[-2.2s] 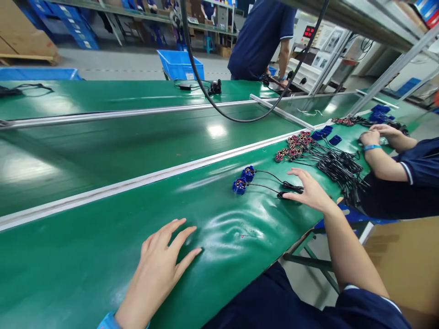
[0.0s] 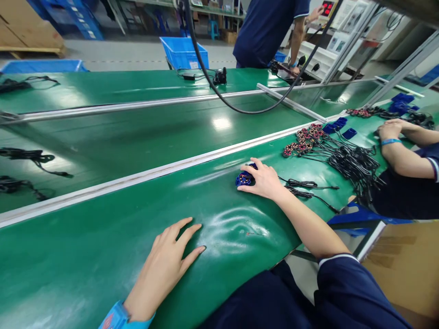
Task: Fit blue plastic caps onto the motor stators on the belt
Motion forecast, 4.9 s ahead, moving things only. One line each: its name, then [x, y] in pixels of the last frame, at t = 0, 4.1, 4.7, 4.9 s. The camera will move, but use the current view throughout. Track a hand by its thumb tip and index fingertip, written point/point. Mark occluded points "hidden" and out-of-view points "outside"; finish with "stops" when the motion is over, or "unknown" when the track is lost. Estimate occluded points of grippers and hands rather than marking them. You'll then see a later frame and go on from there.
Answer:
blue-capped stators with black cables: [245, 179] [351, 131] stops
left hand: [200, 244]/[200, 227] [270, 219]/[271, 204] [266, 256]/[260, 235] [246, 250]/[241, 242]

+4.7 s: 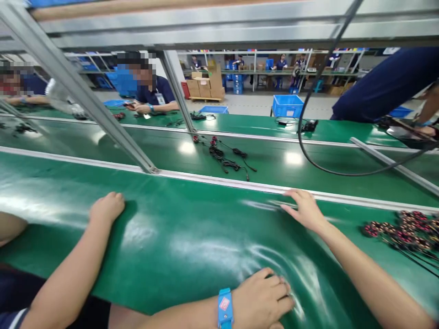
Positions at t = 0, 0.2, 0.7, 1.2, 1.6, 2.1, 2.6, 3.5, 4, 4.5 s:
copper-wound stator with black cable: [195, 139] [195, 139] [195, 139] [199, 139] [206, 145] [219, 149] [226, 149] [233, 151] [252, 164] hidden
red-wound stator with black cable: hidden hidden hidden hidden [213, 143] [225, 146] [232, 146] [239, 147] [257, 160] hidden
red-wound stator with black cable: hidden hidden hidden hidden [221, 143] [231, 144] [238, 145] [245, 146] [262, 160] hidden
red-wound stator with black cable: hidden hidden hidden hidden [221, 139] [231, 140] [239, 140] [249, 143] [266, 156] [283, 165]
left hand: outside/[291, 303] [269, 305]/[267, 291] [221, 241]/[226, 244] [243, 259]/[240, 249] [261, 278]/[252, 268] [260, 276]/[253, 267] [260, 274]/[255, 265] [254, 290]/[255, 271] [257, 255]/[264, 234] [271, 179]/[281, 169]
right hand: [283, 204]/[282, 196] [247, 177]/[247, 174] [223, 159]/[227, 155] [227, 150]/[228, 144] [241, 161]/[243, 154] [261, 167]/[265, 165] [268, 165]/[271, 164] [270, 169]/[274, 161] [296, 195]/[299, 183] [322, 223]/[323, 211]

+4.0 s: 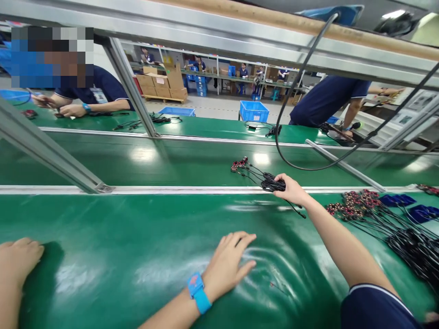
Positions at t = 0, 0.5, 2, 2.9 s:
copper-wound stator with black cable: [234, 169] hidden [232, 216] [232, 230]
red-wound stator with black cable: [241, 164] hidden [234, 203] hidden
red-wound stator with black cable: [245, 160] [260, 167] [236, 190] hidden
left hand: [250, 259]/[254, 236] [250, 182]/[258, 171] [230, 219]/[233, 205] [241, 235]/[235, 207]
right hand: [276, 193]/[276, 182] [299, 214]/[297, 203] [238, 193]/[235, 192] [292, 227]/[285, 208]

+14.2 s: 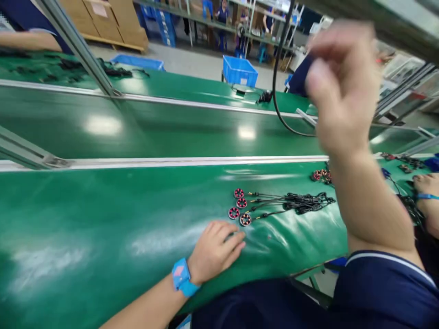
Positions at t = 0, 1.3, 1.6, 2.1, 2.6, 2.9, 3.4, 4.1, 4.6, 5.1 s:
copper-wound stator with black cable: [246, 219] [255, 234] [248, 242] stops
red-wound stator with black cable: [234, 213] [234, 213] [234, 213] [236, 214] [237, 223] [239, 223] [241, 230] stops
red-wound stator with black cable: [241, 203] [241, 203] [241, 203] [241, 203] [241, 203] [241, 203] [241, 203] [239, 209] [242, 214] [239, 216]
left hand: [241, 243]/[244, 238] [255, 238]/[253, 228] [252, 249]/[250, 233] [238, 222]/[236, 208] [234, 224]/[243, 213] [239, 227]/[242, 214] [248, 237]/[241, 235] [243, 217]/[239, 214] [242, 216]/[242, 210] [244, 224]/[238, 220]
right hand: [311, 76]/[308, 40] [259, 223]/[258, 230] [266, 232]/[248, 215] [250, 220]/[243, 210] [251, 223]/[244, 218] [253, 221]/[247, 221] [253, 219]/[243, 217] [252, 217]/[242, 203] [251, 214]/[250, 215] [251, 210]/[242, 205]

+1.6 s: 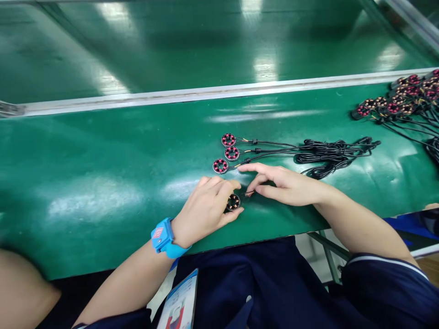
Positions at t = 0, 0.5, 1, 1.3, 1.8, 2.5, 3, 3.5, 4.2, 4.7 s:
red-wound stator with black cable: [220, 165] [222, 167] [220, 178] [223, 179] [228, 186] [225, 189] stops
red-wound stator with black cable: [232, 154] [232, 154] [232, 154] [232, 154] [232, 154] [228, 161] [227, 167] [225, 169] stops
red-wound stator with black cable: [228, 140] [228, 140] [228, 140] [228, 140] [228, 140] [228, 140] [228, 140] [228, 140] [227, 145] [224, 148]
left hand: [242, 207]/[238, 190] [226, 176]/[221, 159] [217, 179]/[223, 166] [225, 183]/[223, 167] [237, 194]/[228, 191] [233, 170]/[228, 166] [229, 170]/[225, 162] [232, 179]/[226, 174] [232, 151]/[231, 131] [220, 151]/[231, 131]
right hand: [259, 191]/[237, 169] [241, 174]/[229, 162] [240, 179]/[232, 172] [241, 177]/[236, 176] [242, 174]/[232, 170] [245, 171]/[231, 153] [240, 168]/[241, 168] [242, 161]/[231, 155] [245, 149]/[239, 135] [252, 152]/[232, 139]

